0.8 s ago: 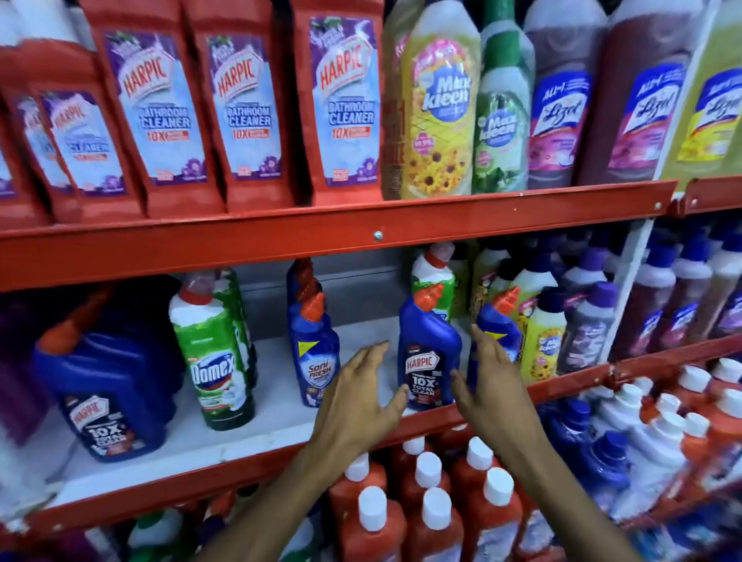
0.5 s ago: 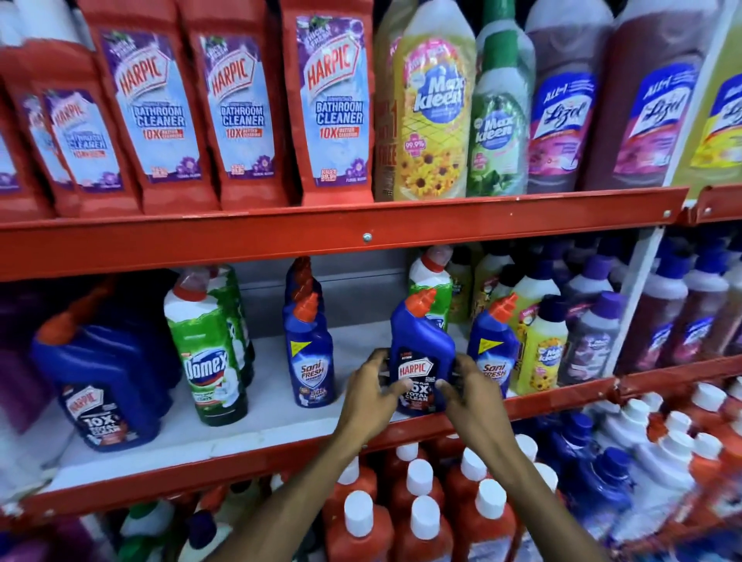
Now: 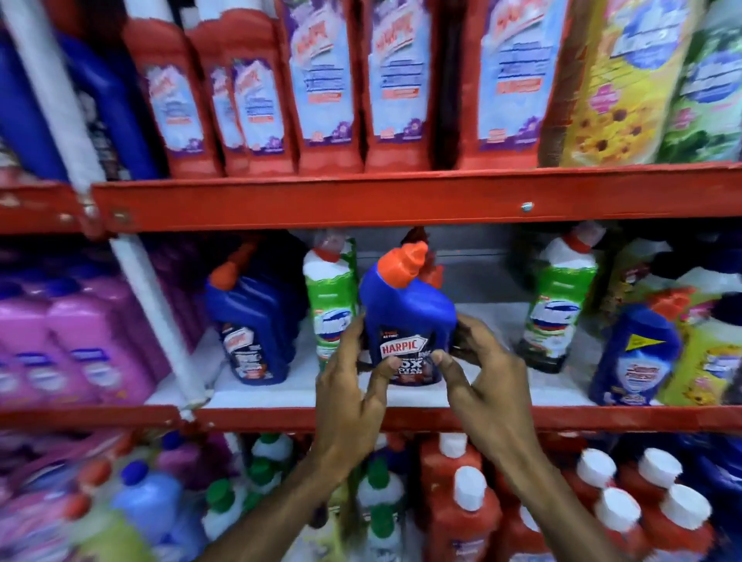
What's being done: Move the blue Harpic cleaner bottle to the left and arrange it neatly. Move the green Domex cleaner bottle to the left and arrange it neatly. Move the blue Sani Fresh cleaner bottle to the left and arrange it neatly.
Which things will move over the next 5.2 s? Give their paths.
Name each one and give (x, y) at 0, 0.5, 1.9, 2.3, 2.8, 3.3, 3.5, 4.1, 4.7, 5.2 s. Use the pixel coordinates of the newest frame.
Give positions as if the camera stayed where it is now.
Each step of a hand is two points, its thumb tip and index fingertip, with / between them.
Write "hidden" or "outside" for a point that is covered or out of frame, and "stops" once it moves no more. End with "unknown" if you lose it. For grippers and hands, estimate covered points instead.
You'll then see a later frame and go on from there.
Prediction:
blue Harpic cleaner bottle: (406, 322) (241, 344) (235, 356) stops
green Domex cleaner bottle: (558, 304) (558, 304) (558, 304) (553, 304) (442, 316) (320, 324) (323, 331) stops
blue Sani Fresh cleaner bottle: (638, 357) (638, 357) (638, 357) (638, 357) (638, 357) (638, 357) (638, 357) (638, 357) (627, 351) (474, 332)
left hand: (395, 354)/(368, 307) (225, 371)/(209, 333) (522, 340)/(510, 297) (545, 340)/(533, 310) (428, 351)/(405, 317) (327, 362)/(317, 332) (325, 363)/(299, 325) (527, 390)/(527, 320) (619, 388)/(604, 351) (471, 365)/(449, 328)
right hand: (437, 357)/(440, 316) (259, 366)/(268, 340) (549, 357)/(575, 326) (560, 349)/(562, 322) (450, 355)/(456, 321) (339, 369)/(340, 341) (355, 370)/(363, 331) (583, 379)/(609, 320) (650, 390)/(649, 362) (495, 363)/(493, 337)

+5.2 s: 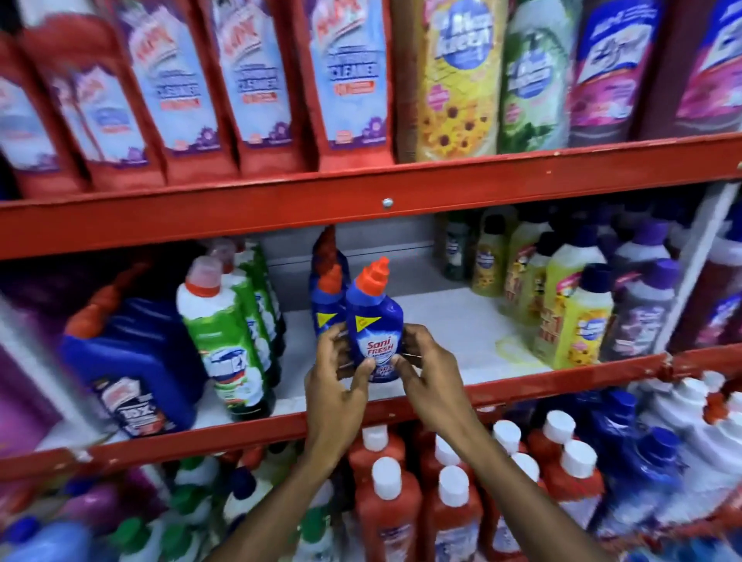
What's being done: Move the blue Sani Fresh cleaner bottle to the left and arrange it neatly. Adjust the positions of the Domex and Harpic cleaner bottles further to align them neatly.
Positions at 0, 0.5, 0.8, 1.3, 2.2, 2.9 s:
blue Harpic cleaner bottle: (125, 382) (125, 382) (125, 382) (125, 382) (125, 382) (140, 374)
blue Sani Fresh cleaner bottle: (374, 327) (336, 350) stops
left hand: (372, 359)/(349, 326) (329, 376)/(308, 346) (321, 348)/(318, 332) (305, 375)/(294, 344) (221, 375)/(226, 359) (107, 392)/(97, 368)
right hand: (395, 354)/(392, 329) (360, 373)/(360, 347) (359, 345)/(353, 330) (388, 344)/(383, 326) (251, 362)/(261, 349) (134, 408)/(161, 370)

